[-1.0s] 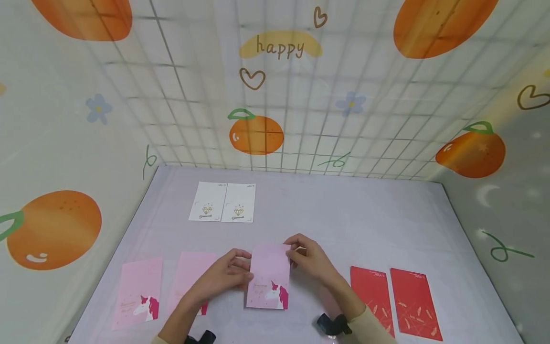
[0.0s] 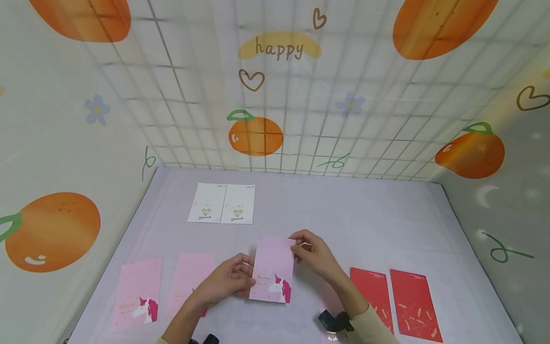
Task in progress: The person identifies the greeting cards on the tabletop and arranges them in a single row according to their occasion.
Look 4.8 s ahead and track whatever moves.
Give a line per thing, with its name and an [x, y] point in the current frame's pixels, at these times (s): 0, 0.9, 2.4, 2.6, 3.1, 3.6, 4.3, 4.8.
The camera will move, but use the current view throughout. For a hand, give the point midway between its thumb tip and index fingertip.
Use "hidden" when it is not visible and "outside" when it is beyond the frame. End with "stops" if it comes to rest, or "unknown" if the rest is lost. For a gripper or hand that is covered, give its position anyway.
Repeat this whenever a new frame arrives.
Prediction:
pink unicorn greeting card: [272, 269] [270, 261] [270, 246] [271, 237] [271, 211] [271, 201] stops
left hand: [254, 273] [252, 266] [252, 252] [253, 242] [254, 217] [255, 206] stops
right hand: [288, 243] [289, 239] [288, 249] [288, 240] [287, 214] [284, 204] stops

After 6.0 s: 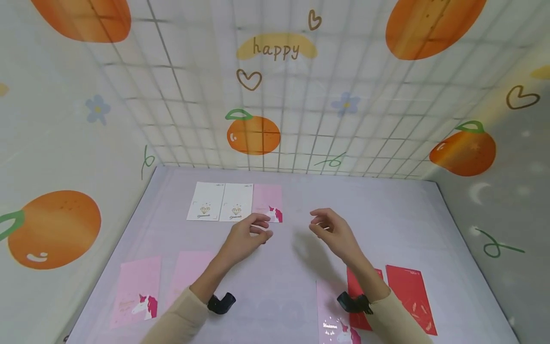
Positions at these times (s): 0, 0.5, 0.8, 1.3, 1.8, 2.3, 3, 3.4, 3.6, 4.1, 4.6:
pink unicorn greeting card: [334, 315] [334, 315] [334, 315] [334, 315] [334, 315] [334, 315] [334, 315] [335, 314] [333, 310] [329, 302] [328, 300]
left hand: [270, 227] [284, 235] [293, 238] [305, 246] [315, 263] [319, 284] [317, 290] [315, 282] [313, 278] [308, 272] [307, 270]
right hand: [309, 220] [329, 230] [341, 235] [351, 246] [347, 260] [345, 261] [344, 261] [343, 261] [343, 261] [339, 265] [336, 270]

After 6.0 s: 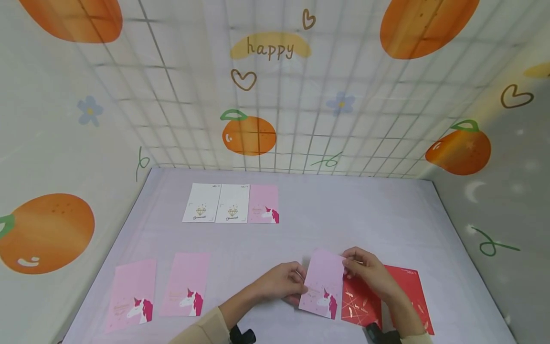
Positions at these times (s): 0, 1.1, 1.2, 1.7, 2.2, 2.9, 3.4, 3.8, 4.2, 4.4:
pink unicorn greeting card: [322, 284] [307, 248] [306, 248] [303, 234] [295, 207] stops
left hand: [305, 285] [290, 255] [289, 255] [285, 238] [279, 211] [278, 207] stops
right hand: [339, 259] [322, 255] [321, 254] [317, 241] [309, 213] [307, 206] stops

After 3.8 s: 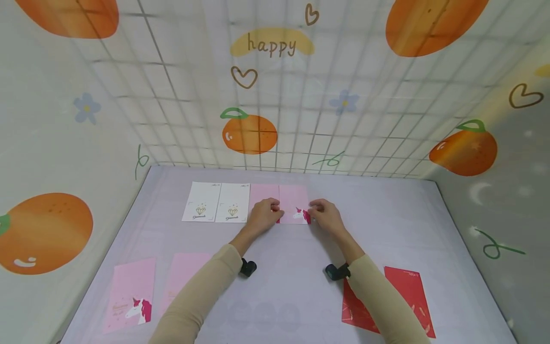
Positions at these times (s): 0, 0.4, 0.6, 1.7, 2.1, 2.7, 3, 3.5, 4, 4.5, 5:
left hand: [280, 207] [279, 206] [277, 205] [235, 230] [217, 238] [190, 241] [178, 244] [174, 255] [176, 261] stops
right hand: [308, 207] [308, 205] [307, 205] [273, 222] [260, 229] [235, 235] [223, 239] [207, 252] [205, 259] stops

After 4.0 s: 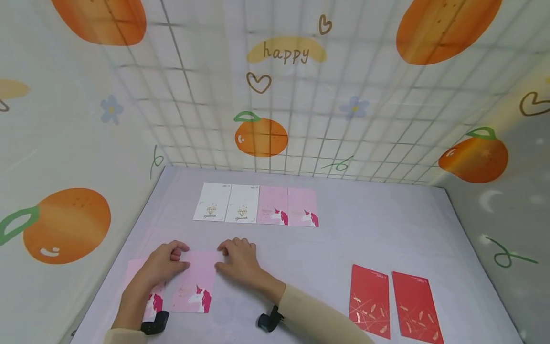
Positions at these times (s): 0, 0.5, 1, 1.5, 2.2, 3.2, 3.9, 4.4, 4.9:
pink unicorn greeting card: [194, 282] [194, 282] [194, 282] [198, 280] [199, 280] [200, 280] [217, 265] [232, 257] [237, 251]
left hand: [188, 258] [188, 257] [188, 257] [188, 258] [186, 259] [190, 254] [197, 257] [206, 259] [210, 256]
right hand: [216, 257] [215, 257] [216, 257] [213, 253] [211, 254] [213, 253] [232, 238] [243, 232] [249, 228]

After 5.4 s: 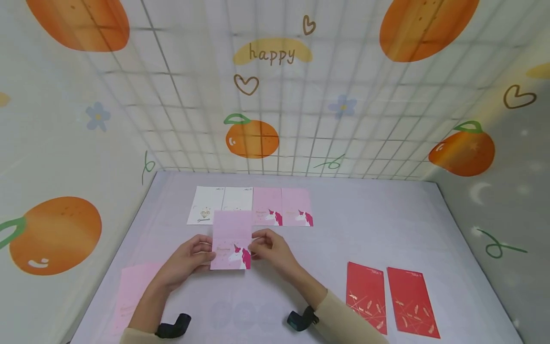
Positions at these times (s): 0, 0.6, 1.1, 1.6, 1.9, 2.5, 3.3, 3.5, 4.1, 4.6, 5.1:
pink unicorn greeting card: [231, 240] [242, 233] [271, 219] [305, 207] [317, 203] [327, 203] stops
left hand: [215, 249] [227, 243] [255, 228] [288, 215] [301, 211] [312, 213] [313, 217] [313, 213] [296, 206] [271, 213] [243, 224]
right hand: [249, 240] [259, 240] [286, 228] [319, 216] [331, 211] [340, 209] [340, 210] [340, 209] [330, 204] [305, 209] [279, 216]

